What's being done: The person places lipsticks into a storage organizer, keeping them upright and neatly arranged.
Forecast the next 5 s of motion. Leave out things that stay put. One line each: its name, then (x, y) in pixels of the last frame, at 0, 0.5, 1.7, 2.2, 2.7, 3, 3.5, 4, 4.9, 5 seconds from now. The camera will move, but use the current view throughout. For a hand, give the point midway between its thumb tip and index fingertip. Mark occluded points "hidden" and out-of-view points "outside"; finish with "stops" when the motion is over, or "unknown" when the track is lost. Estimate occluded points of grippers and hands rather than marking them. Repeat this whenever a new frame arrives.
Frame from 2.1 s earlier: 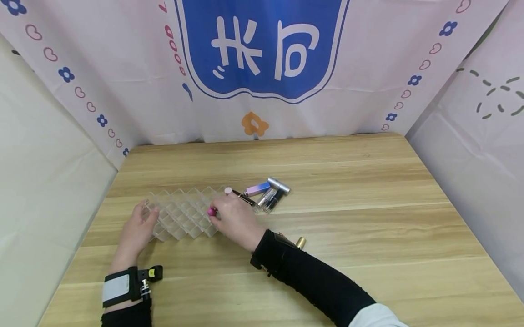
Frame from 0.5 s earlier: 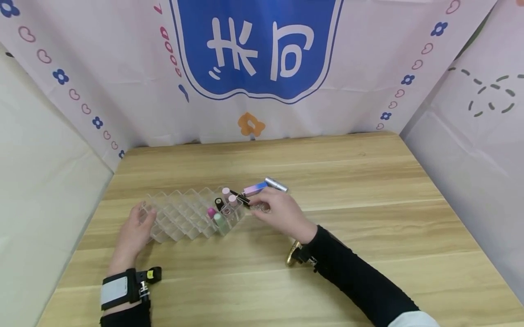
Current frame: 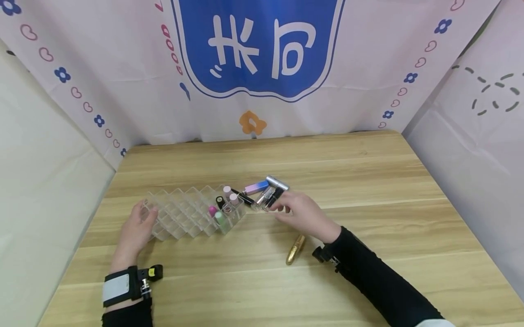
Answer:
gold lipstick: (296, 250) (296, 250) (297, 258) (293, 253) (280, 241) (280, 230) (270, 219) (259, 209) (234, 200) (230, 202)
right hand: (265, 214) (277, 242) (287, 256) (285, 255) (277, 242) (273, 234) (260, 224) (248, 209) (223, 203) (219, 202)

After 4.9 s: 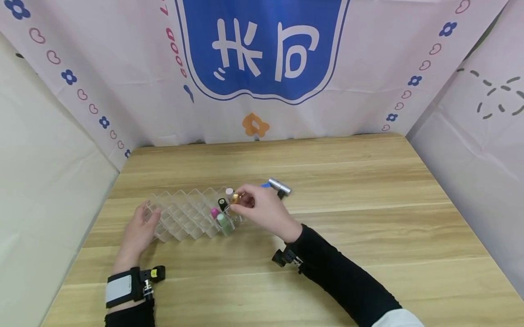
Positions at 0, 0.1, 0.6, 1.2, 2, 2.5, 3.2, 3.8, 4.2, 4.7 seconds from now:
gold lipstick: (235, 201) (231, 203) (216, 209) (210, 210) (209, 218) (209, 218) (208, 219) stops
right hand: (225, 204) (221, 204) (206, 209) (199, 213) (198, 221) stops

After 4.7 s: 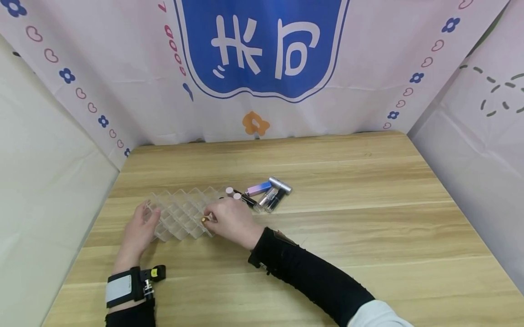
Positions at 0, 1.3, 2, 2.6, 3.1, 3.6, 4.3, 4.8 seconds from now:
right hand: (198, 220) (231, 203) (255, 205) (260, 209) (259, 210) (260, 212) (257, 207) (257, 202)

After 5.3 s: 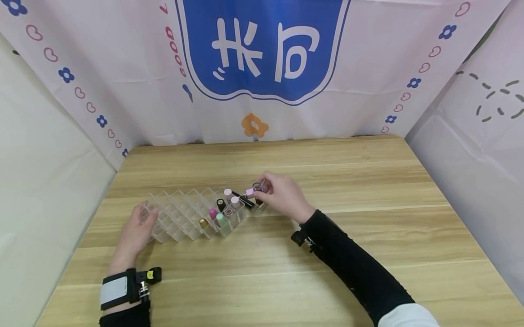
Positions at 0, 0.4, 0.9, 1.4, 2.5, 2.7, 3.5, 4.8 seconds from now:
black lipstick with clear cap: (259, 193) (250, 186) (240, 181) (231, 179) (223, 186) (222, 186) (222, 189) (221, 192)
right hand: (249, 191) (242, 182) (232, 177) (223, 175) (215, 182) (215, 183) (213, 187) (214, 189)

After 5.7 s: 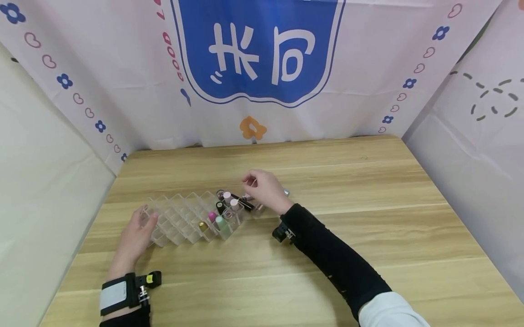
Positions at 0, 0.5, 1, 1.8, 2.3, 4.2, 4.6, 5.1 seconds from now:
silver lipstick: (286, 193) (286, 193) (286, 193) (275, 188) (275, 187) (274, 178) (266, 177) (258, 178)
right hand: (236, 185) (249, 184) (262, 185) (270, 191) (272, 193) (265, 178) (259, 178) (250, 178)

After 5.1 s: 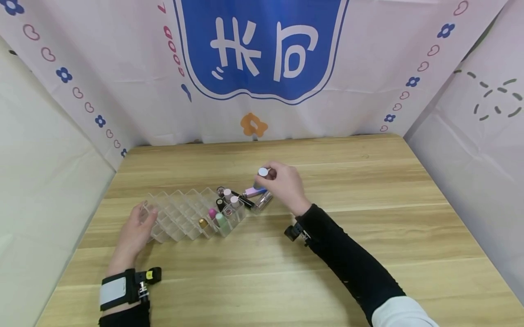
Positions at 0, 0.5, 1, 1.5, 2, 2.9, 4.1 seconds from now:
silver lipstick: (261, 176) (253, 177) (242, 179) (230, 182) (220, 187) (216, 191) (213, 193)
right hand: (251, 176) (242, 178) (230, 181) (218, 184) (210, 188) (205, 192) (203, 194)

